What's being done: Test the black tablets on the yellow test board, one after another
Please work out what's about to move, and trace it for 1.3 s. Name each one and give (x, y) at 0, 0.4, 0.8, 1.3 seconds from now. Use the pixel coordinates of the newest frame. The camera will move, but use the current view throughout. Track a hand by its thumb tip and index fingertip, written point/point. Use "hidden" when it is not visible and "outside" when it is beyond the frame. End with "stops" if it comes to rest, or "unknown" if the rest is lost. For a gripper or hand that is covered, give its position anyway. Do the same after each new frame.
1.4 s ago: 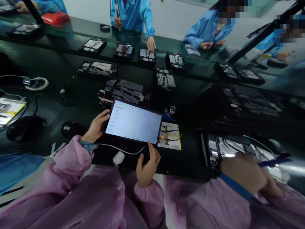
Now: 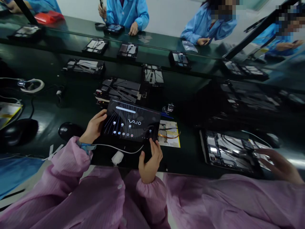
right hand: (143, 151)/(152, 141) (145, 151)/(153, 142) (133, 147)/(140, 135) (133, 139)/(137, 130)

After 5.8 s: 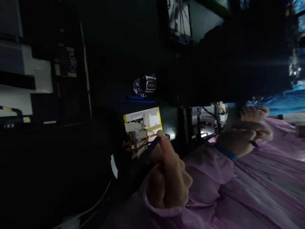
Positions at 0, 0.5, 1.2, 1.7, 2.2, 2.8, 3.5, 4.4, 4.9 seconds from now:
black tablet with lit screen: (71, 175) (39, 189) (38, 193) (38, 184) (13, 191) (28, 179) (32, 171) (13, 191) (7, 193)
right hand: (153, 168)/(163, 134) (186, 142)/(187, 146) (149, 136)/(140, 113) (134, 146)/(135, 109) (120, 179)/(137, 109) (118, 163)/(131, 107) (106, 153)/(128, 106) (75, 218)/(43, 227) outside

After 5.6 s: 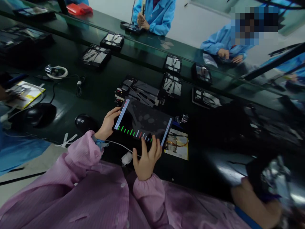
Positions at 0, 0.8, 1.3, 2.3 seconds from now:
right hand: (136, 148)/(142, 137) (138, 149)/(144, 139) (140, 151)/(143, 141) (169, 182)/(174, 172)

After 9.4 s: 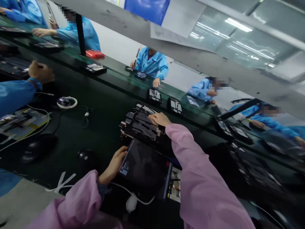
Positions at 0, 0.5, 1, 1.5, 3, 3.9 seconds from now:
black tablet with lit screen: (145, 169) (140, 168) (145, 166) (145, 166) (146, 166) (142, 162)
left hand: (128, 151)/(129, 150) (123, 157)/(121, 150) (124, 153)/(123, 148) (123, 152)/(122, 147) (124, 151)/(123, 146) (121, 150)/(121, 145)
right hand: (150, 116)/(150, 119) (183, 160)/(182, 150) (167, 192)/(169, 184) (170, 194)/(170, 186) (171, 182)/(170, 177) (169, 218)/(164, 207)

